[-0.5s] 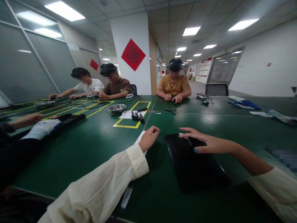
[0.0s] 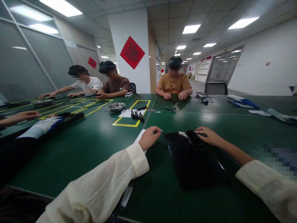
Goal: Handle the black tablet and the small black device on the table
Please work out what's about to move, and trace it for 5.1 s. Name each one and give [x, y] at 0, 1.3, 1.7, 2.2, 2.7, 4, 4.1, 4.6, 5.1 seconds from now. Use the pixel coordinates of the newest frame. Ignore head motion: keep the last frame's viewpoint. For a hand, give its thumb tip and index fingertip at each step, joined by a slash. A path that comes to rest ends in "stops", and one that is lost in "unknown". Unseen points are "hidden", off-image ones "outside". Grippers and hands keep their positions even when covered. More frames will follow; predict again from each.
black tablet: [194, 160] [193, 167] [196, 163] [211, 154] [194, 151] [189, 151] [189, 150] [185, 155] [185, 155]
small black device: [194, 138] [184, 141] [193, 135] [207, 138] hidden hidden hidden [200, 156] [200, 156]
left hand: [160, 133]/[162, 134] [171, 138]/[173, 147] [162, 133]/[163, 143] [169, 137]/[170, 138] [178, 148]/[179, 144] [175, 144]/[173, 149] [174, 143]/[172, 149] [175, 146]/[174, 152] [176, 145]/[173, 155]
right hand: [197, 136]/[193, 134] [178, 144]/[171, 138] [190, 136]/[185, 131] [208, 130]/[199, 125] [200, 144]/[195, 138] [197, 145]/[193, 141] stops

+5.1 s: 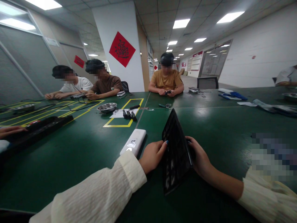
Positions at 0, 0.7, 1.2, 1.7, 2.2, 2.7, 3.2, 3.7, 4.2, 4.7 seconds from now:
left hand: [167, 143]/[165, 153] [167, 145]/[166, 153] [167, 145]/[165, 148] [166, 147]/[167, 148] [167, 146]/[165, 152] [167, 145]/[165, 154] [166, 145]/[165, 154] [165, 146]/[165, 147] [166, 144]/[165, 149] [167, 145]/[163, 155]

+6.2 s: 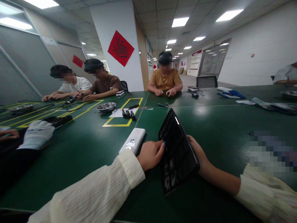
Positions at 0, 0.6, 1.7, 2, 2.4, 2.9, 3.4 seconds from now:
left hand: [166, 144]/[162, 153] [164, 147]/[163, 147] [165, 145]/[163, 148] [165, 143]/[162, 150] [166, 145]/[162, 153] [165, 144]/[163, 147] [166, 143]/[162, 151]

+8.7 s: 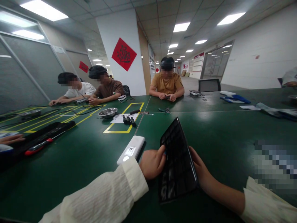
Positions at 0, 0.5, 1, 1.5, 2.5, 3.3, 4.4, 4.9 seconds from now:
left hand: [165, 154]/[164, 153] [166, 152]/[162, 161] [166, 155]/[165, 154] [167, 153]/[163, 162] [168, 154]/[165, 162] [166, 154]/[165, 155] [168, 153]/[165, 160] [166, 153]/[165, 152]

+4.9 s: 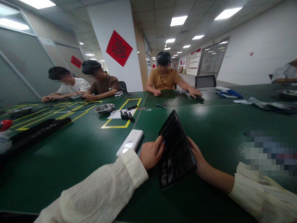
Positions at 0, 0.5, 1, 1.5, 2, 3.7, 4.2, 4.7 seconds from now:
black tablet: [176, 151] [176, 151] [178, 152] [178, 152] [178, 152] [163, 153] [160, 156] [161, 150]
small black device: hidden hidden hidden hidden hidden [176, 136] [163, 138] [163, 136]
left hand: [163, 144]/[162, 144] [165, 144]/[162, 148] [165, 144]/[162, 154] [164, 146]/[162, 147] [165, 145]/[162, 154] [153, 141]/[151, 145] [143, 129]/[141, 130] [145, 132]/[143, 135]
right hand: [182, 143]/[178, 139] [183, 143]/[178, 140] [181, 144]/[180, 141] [182, 144]/[181, 141] [182, 145]/[181, 140] [172, 137]/[172, 130] [161, 141]/[158, 132] [151, 182]/[143, 165]

